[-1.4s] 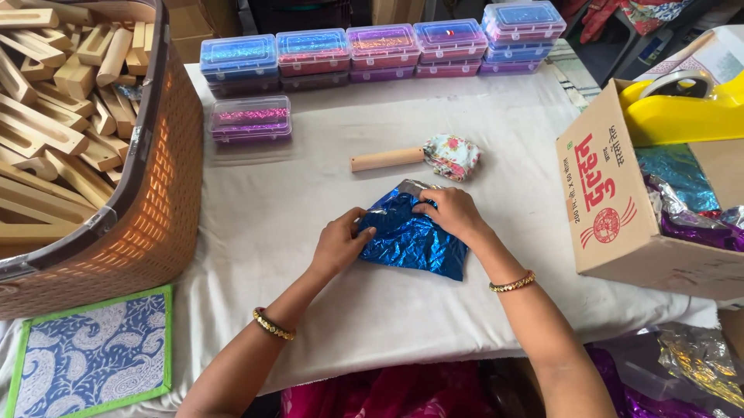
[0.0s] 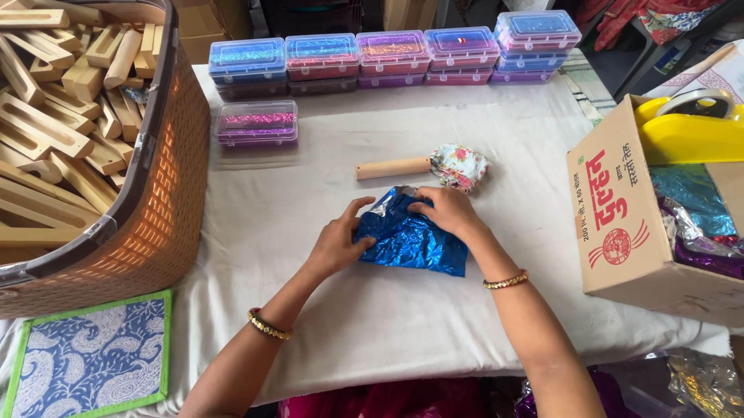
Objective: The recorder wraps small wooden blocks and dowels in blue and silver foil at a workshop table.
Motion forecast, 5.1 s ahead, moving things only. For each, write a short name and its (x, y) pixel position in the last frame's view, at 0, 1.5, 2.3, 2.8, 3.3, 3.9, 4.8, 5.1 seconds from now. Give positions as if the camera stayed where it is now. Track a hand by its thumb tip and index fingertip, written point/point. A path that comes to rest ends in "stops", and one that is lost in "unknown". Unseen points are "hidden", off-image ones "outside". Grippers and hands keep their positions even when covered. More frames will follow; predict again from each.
left hand: (376, 241)/(371, 201) (360, 241)/(362, 224) (382, 226)/(379, 210) (371, 210)/(368, 212) (396, 220)/(384, 190) (373, 217)/(370, 186) (391, 243)/(380, 200) (358, 233)/(347, 229)
right hand: (410, 208)/(420, 201) (457, 255)/(445, 238) (437, 227)/(444, 221) (442, 223)/(447, 195) (414, 250)/(411, 224) (402, 265)/(395, 228) (401, 276)/(391, 223) (402, 281)/(391, 221)

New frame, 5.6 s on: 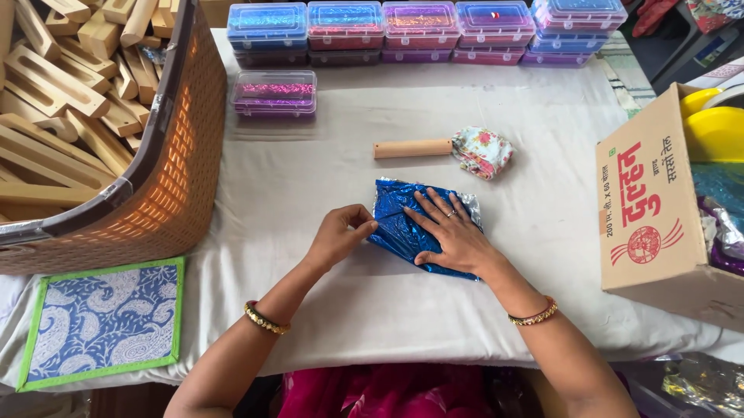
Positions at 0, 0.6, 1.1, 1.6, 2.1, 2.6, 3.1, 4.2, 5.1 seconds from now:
blue and silver foil sheet: (418, 228) (418, 229) (418, 229) (419, 230) (417, 229) (416, 232) (423, 231) (403, 264) (387, 214)
rounded wooden block: (413, 149) (413, 149) (413, 149) (413, 149) (413, 149) (413, 149) (413, 149) (413, 149) (430, 134)
left hand: (375, 225)/(371, 229) (376, 245)/(371, 242) (369, 239)/(372, 235) (359, 235)/(356, 241) (284, 197)/(276, 203) (404, 202)/(391, 175) (397, 201)/(395, 184) (399, 226)/(414, 220) (356, 192)/(365, 177)
right hand: (413, 268)/(406, 209) (412, 268)/(406, 209) (414, 269)/(407, 210) (414, 267)/(407, 209) (412, 266)/(407, 209) (418, 257)/(414, 209) (460, 207)/(476, 176) (429, 211)/(430, 200) (446, 146)/(433, 125)

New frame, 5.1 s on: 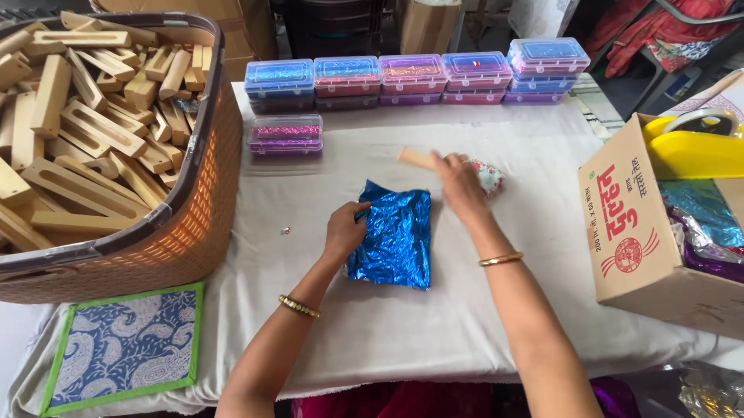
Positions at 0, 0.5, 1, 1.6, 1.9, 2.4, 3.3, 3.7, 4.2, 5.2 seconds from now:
blue and silver foil sheet: (392, 236) (407, 222) (407, 209) (418, 207) (407, 201) (409, 215) (407, 221) (407, 228) (407, 217) (412, 219)
rounded wooden block: (428, 160) (403, 210) (401, 215) (411, 217) (416, 214) (409, 219) (408, 227) (408, 235) (411, 235) (416, 228)
left hand: (362, 216)/(369, 202) (373, 208)/(380, 186) (377, 262)/(400, 238) (381, 233)/(392, 215) (381, 227)/(383, 214) (386, 225)/(389, 217) (383, 213)/(389, 213) (384, 216)/(387, 209) (390, 217)/(393, 206) (391, 234)/(396, 226)
right hand: (443, 171)/(430, 153) (418, 222)/(407, 198) (420, 225)/(416, 211) (433, 215)/(426, 207) (446, 217)/(434, 204) (435, 225)/(428, 212) (436, 235)/(429, 219) (437, 244)/(431, 228) (435, 243)/(431, 230) (439, 237)/(434, 223)

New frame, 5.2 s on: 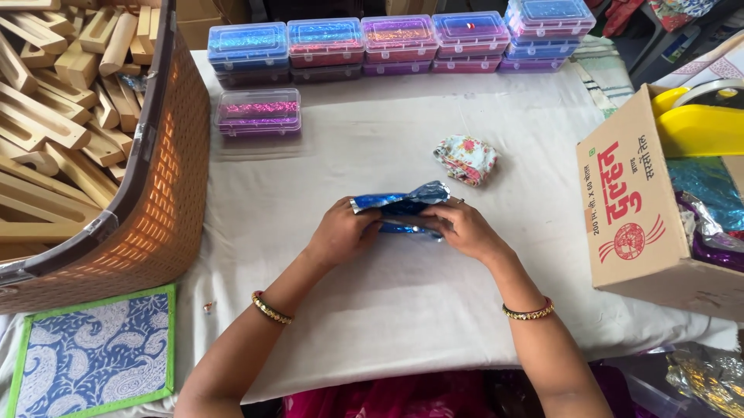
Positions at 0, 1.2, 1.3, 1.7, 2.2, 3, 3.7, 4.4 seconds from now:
blue and silver foil sheet: (400, 209) (394, 193) (393, 193) (392, 190) (394, 189) (399, 187) stops
left hand: (377, 227)/(382, 218) (373, 202)/(374, 193) (372, 201)/(373, 191) (389, 224)/(400, 210) (392, 213)/(392, 203) (388, 202)/(392, 191) (388, 198)/(392, 185) (387, 192)/(382, 180)
right hand: (429, 228)/(423, 212) (411, 228)/(410, 211) (412, 228)/(410, 211) (414, 223)/(410, 203) (418, 215)/(419, 199) (439, 173)/(425, 164) (418, 191)/(416, 181) (410, 197)/(411, 180)

